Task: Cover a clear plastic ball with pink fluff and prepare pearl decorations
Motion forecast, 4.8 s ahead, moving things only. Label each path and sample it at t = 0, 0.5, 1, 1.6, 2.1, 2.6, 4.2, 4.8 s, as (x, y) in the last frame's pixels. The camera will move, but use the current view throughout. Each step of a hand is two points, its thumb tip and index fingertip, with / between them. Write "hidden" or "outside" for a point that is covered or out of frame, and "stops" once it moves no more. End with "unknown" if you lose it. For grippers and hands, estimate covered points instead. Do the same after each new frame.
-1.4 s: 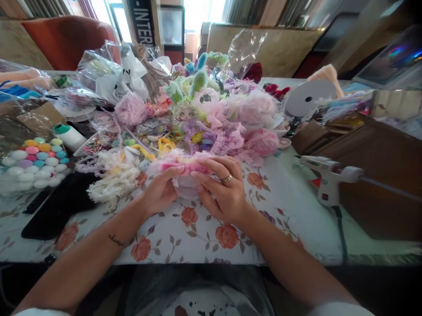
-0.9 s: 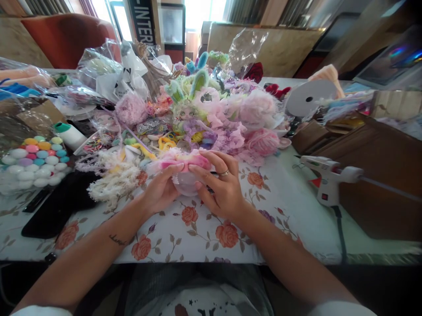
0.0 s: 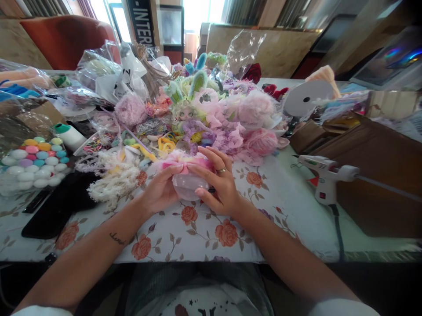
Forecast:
clear plastic ball with pink fluff: (187, 176) (188, 176) (188, 176) (188, 176) (187, 173) (186, 173) (184, 163) (156, 142)
white hot glue gun: (327, 175) (327, 175) (327, 175) (327, 175) (327, 175) (327, 175) (329, 172) (223, 172)
black-handled scissors: (214, 192) (214, 192) (214, 192) (214, 192) (214, 192) (214, 192) (214, 192) (202, 188)
slim pink craft tool: hidden hidden hidden hidden hidden hidden (205, 177) (190, 177)
left hand: (183, 167)/(188, 168) (185, 167)/(190, 169) (184, 168)/(186, 171) (183, 171)/(185, 172) (182, 168)/(180, 170) (184, 170)/(185, 171) (174, 161)/(172, 159) (142, 139)/(142, 141)
right hand: (196, 188)/(187, 166) (195, 191)/(189, 156) (195, 193)/(187, 166) (196, 191)/(188, 163) (192, 197)/(188, 173) (194, 191)/(188, 167) (315, 184)/(318, 189) (220, 183)/(221, 174)

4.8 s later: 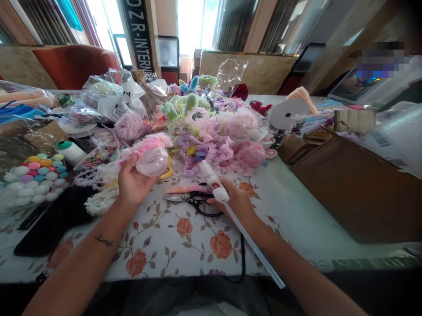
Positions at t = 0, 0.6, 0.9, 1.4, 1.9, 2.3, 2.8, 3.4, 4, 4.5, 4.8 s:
clear plastic ball with pink fluff: (152, 156) (152, 156) (166, 165) (170, 170) (172, 171) stops
white hot glue gun: (214, 183) (225, 180) (259, 174) (209, 204) (211, 202) (211, 202) (211, 201) (212, 200) (216, 198) (211, 200) (213, 199)
black-handled scissors: (195, 198) (212, 182) (220, 179) stops
slim pink craft tool: (185, 189) (197, 175) (207, 173) stops
left hand: (139, 154)/(139, 156) (139, 155)/(141, 156) (156, 163)/(154, 165) (165, 170)/(165, 172) (172, 177)/(172, 175) stops
right hand: (213, 193)/(214, 185) (233, 185)/(228, 177) (240, 180)/(237, 177) (196, 217)/(190, 215) (198, 218)/(194, 222) (200, 212)/(196, 227) (196, 215)/(194, 230) (198, 213)/(197, 231) (204, 207)/(198, 221) (198, 213)/(194, 226) (201, 210)/(199, 228)

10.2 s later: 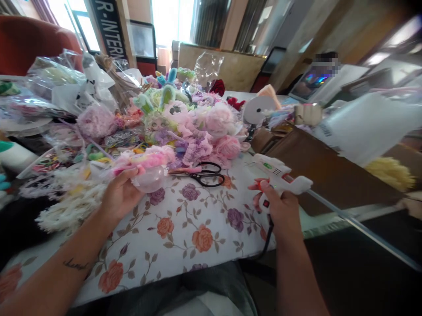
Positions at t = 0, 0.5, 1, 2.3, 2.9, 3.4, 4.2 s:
clear plastic ball with pink fluff: (149, 170) (151, 172) (151, 172) (174, 170) (170, 175) stops
white hot glue gun: (277, 178) (277, 166) (271, 170) stops
left hand: (139, 169)/(136, 168) (141, 171)/(140, 169) (142, 168)/(142, 170) (126, 158)/(122, 154) (157, 183)/(158, 177) (154, 178)/(156, 180) (155, 179)/(157, 177)
right hand: (261, 181)/(254, 181) (266, 173)/(269, 178) (258, 180)/(261, 178) (168, 186)/(178, 169) (163, 193)/(179, 179) (163, 195)/(178, 180) (161, 196)/(179, 182)

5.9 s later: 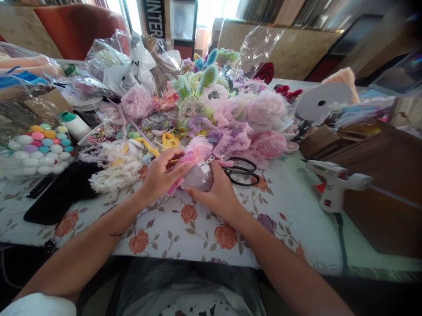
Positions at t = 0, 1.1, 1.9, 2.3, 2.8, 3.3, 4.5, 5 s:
clear plastic ball with pink fluff: (196, 169) (191, 168) (192, 173) (189, 173) (192, 179) (195, 184) stops
right hand: (186, 188)/(205, 175) (193, 186)/(207, 156) (182, 200)/(179, 201) (201, 185)/(200, 185) (203, 176)/(211, 172) (202, 176)/(211, 167) (201, 175)/(204, 172) (201, 174)/(204, 171)

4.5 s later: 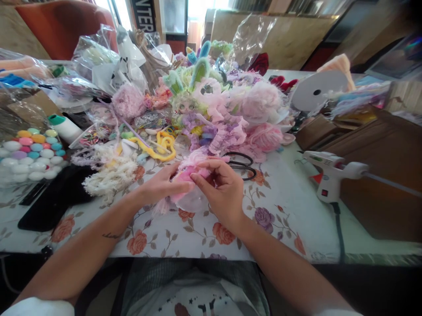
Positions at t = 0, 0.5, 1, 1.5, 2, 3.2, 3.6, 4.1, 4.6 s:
clear plastic ball with pink fluff: (190, 183) (190, 183) (189, 182) (190, 177) (189, 167) (194, 169) (194, 170) (192, 167) (190, 167)
left hand: (195, 182)/(197, 170) (194, 182)/(195, 171) (192, 183)/(197, 169) (191, 181)/(193, 165) (190, 175)/(187, 160) (195, 186)/(192, 157) (188, 167)/(195, 159) (189, 171)/(188, 154) (189, 169)/(186, 156)
right hand: (195, 172)/(198, 169) (195, 172)/(198, 168) (195, 171)/(200, 167) (202, 166)/(207, 160) (193, 168)/(193, 155) (200, 163)/(195, 160) (203, 159)/(193, 160) (201, 161)/(192, 159) (196, 165)/(191, 162)

